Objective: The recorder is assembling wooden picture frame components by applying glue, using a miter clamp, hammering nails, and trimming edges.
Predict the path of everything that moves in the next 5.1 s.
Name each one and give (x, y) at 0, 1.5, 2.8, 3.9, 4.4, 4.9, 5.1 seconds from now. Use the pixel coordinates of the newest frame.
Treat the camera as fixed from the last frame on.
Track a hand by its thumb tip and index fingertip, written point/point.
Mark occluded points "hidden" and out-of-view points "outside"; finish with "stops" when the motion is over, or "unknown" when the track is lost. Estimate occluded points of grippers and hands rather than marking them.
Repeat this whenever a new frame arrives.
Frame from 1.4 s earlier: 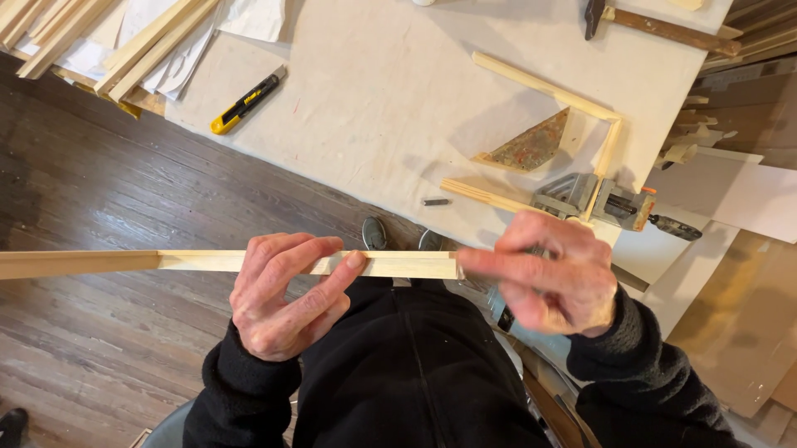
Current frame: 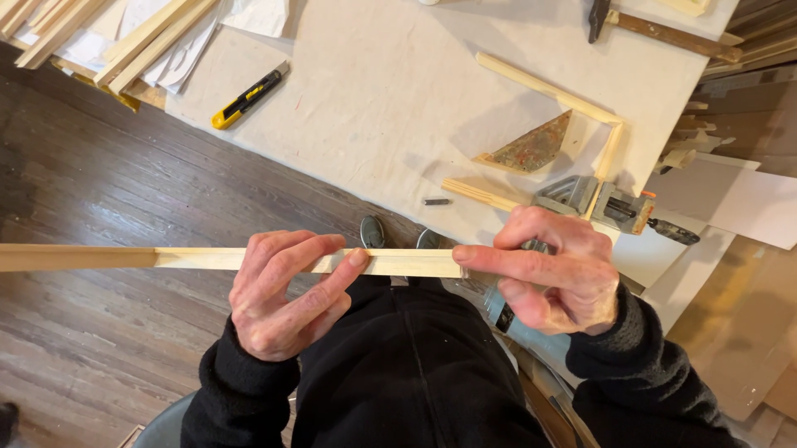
L-shaped wooden frame piece: (159, 258) (159, 256) (158, 258) (273, 241) (325, 266) (300, 276) (284, 269)
left hand: (342, 285)/(359, 253) (338, 281)/(356, 253) (338, 281)/(358, 252) (123, 305)/(95, 266) (92, 293)/(40, 235) (401, 269)/(432, 228) (371, 254)/(396, 222)
right hand: (504, 273)/(477, 248) (513, 278)/(484, 260) (550, 318)/(500, 271) (508, 192)/(514, 138) (463, 229)/(532, 132) (451, 261)/(503, 164) (428, 266)/(420, 241)

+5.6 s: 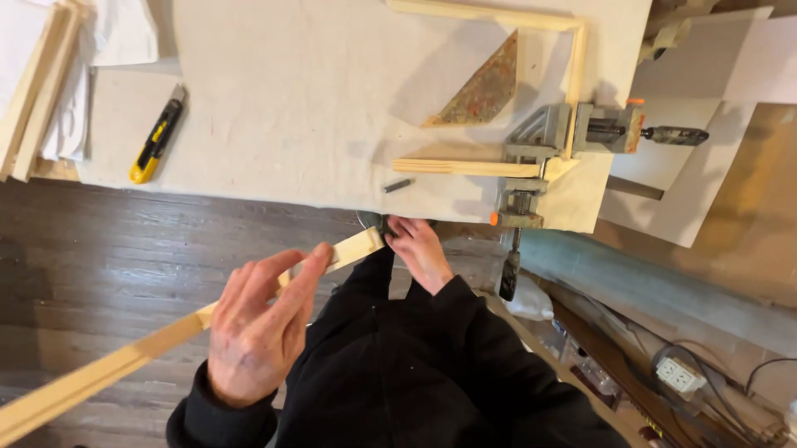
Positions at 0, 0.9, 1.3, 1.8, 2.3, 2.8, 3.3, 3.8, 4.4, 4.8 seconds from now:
L-shaped wooden frame piece: (202, 319) (109, 343) (107, 342) (107, 351) (105, 354) (105, 355) (103, 361) (104, 359) (105, 356) (106, 353)
left hand: (306, 275)/(319, 238) (282, 316)/(297, 280) (280, 315)/(292, 276) (278, 327)/(286, 284) (277, 328)/(285, 288) (275, 329)/(282, 290) (273, 328)/(280, 288) (275, 326)/(281, 281) stops
right hand: (395, 245)/(397, 215) (419, 295)/(384, 273) (430, 309)/(398, 300) (404, 295)/(372, 269) (405, 296)/(373, 266) (423, 299)/(377, 289) (421, 304)/(374, 288) (414, 316)/(372, 293) (405, 322)/(369, 288) (411, 323)/(373, 284)

